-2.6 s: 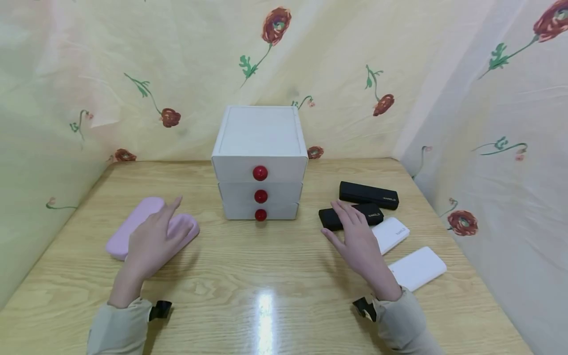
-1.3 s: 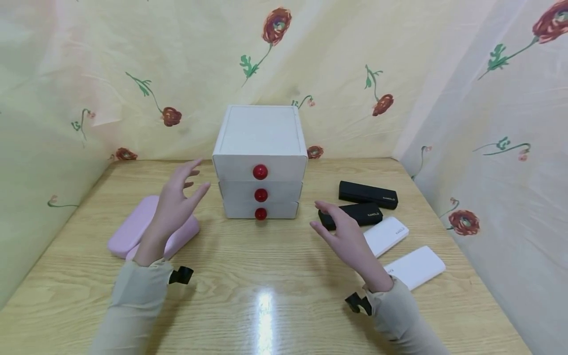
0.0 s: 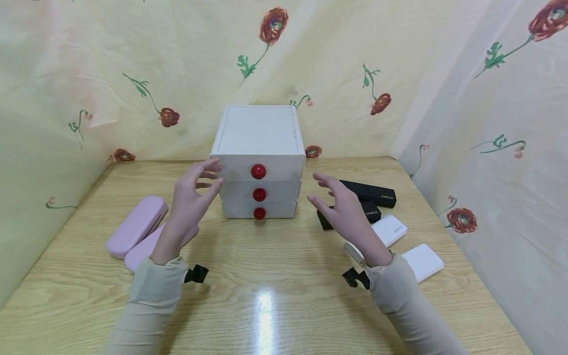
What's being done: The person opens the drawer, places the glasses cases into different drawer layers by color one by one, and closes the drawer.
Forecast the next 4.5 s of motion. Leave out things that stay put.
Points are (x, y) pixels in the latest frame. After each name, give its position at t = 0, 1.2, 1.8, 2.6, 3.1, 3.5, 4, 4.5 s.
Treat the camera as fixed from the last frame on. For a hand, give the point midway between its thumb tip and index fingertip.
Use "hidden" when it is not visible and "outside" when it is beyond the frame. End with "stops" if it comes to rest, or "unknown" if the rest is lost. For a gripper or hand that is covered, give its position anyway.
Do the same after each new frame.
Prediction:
left hand: (230, 170) (232, 136) (231, 138) (230, 141) (234, 143) stops
right hand: (320, 185) (310, 190) (296, 191) (281, 188) (275, 183) (277, 181) (276, 180) (273, 173)

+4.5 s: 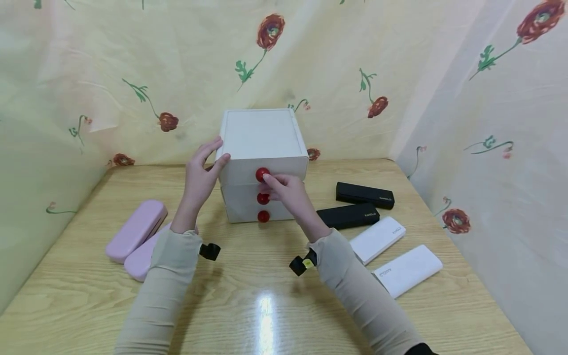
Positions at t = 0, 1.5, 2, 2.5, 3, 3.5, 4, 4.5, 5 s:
white drawer with red knob: (263, 172) (262, 175) (263, 179) (263, 179) (263, 181) (262, 185) (262, 189) (262, 194) (262, 200)
right hand: (271, 178) (269, 179) (270, 183) (270, 185) (270, 189) (270, 196) (270, 205) (270, 215) (270, 224)

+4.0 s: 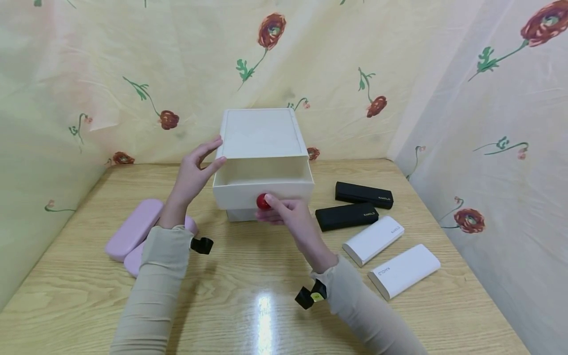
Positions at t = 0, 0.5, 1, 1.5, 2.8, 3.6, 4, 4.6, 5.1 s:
white drawer with red knob: (264, 186) (264, 191) (263, 196) (263, 199) (263, 205) stops
right hand: (270, 202) (271, 212) (271, 221) (270, 228) (269, 243) (270, 245) (273, 247) (300, 246) (330, 243)

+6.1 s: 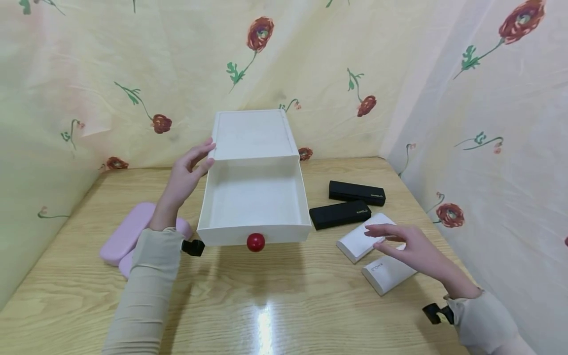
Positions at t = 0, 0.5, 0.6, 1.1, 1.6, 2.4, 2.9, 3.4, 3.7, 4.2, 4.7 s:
white glasses case: (396, 267) (396, 267) (396, 265) (397, 264) (385, 256) (368, 241) (356, 234) (355, 237) (352, 238) (353, 225) (354, 204)
white glasses case: (366, 238) (366, 238) (366, 238) (366, 238) (364, 231) (356, 217) (350, 209) stops
black glasses case: (340, 215) (340, 215) (340, 215) (340, 215) (340, 215) (339, 199) (338, 189) (330, 184) stops
black glasses case: (357, 193) (357, 193) (357, 193) (357, 193) (357, 193) (358, 185) (357, 181) stops
right hand: (379, 237) (397, 266) (398, 269) (399, 267) (387, 257) (367, 241) (356, 232) (359, 235) (356, 237) (360, 225) (362, 207)

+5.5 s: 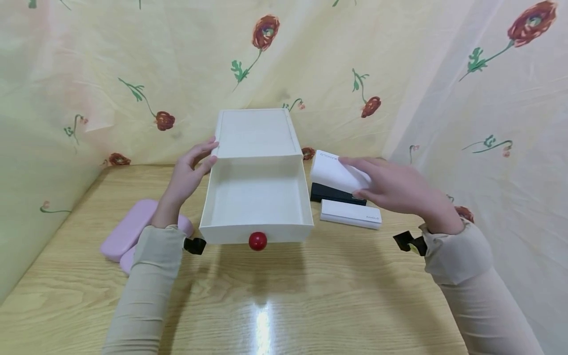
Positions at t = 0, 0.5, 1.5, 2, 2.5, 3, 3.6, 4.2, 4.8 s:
white glasses case: (350, 177) (323, 170) (267, 170) (255, 177) (259, 185) (259, 187) (257, 186) (256, 178) (257, 177)
right hand: (358, 177) (330, 171) (274, 172) (261, 179) (265, 185) (265, 189) (271, 188) (270, 180) (274, 178)

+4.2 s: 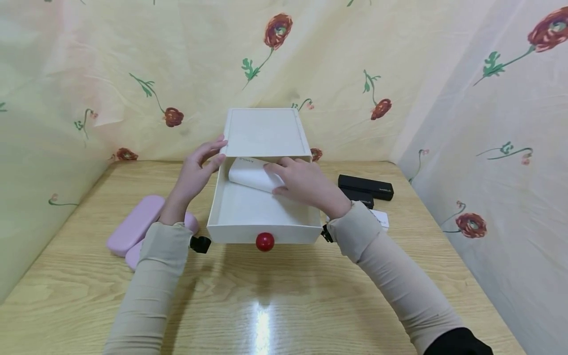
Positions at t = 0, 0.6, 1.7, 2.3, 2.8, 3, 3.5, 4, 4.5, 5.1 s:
white glasses case: (381, 218) (381, 218) (381, 218) (381, 218) (381, 218) (381, 218) (358, 217) (357, 217) (357, 222) (356, 223)
right hand: (278, 181) (283, 180) (314, 187) (336, 195) (351, 207) (355, 208) (359, 209) (360, 212) (361, 218) (363, 223)

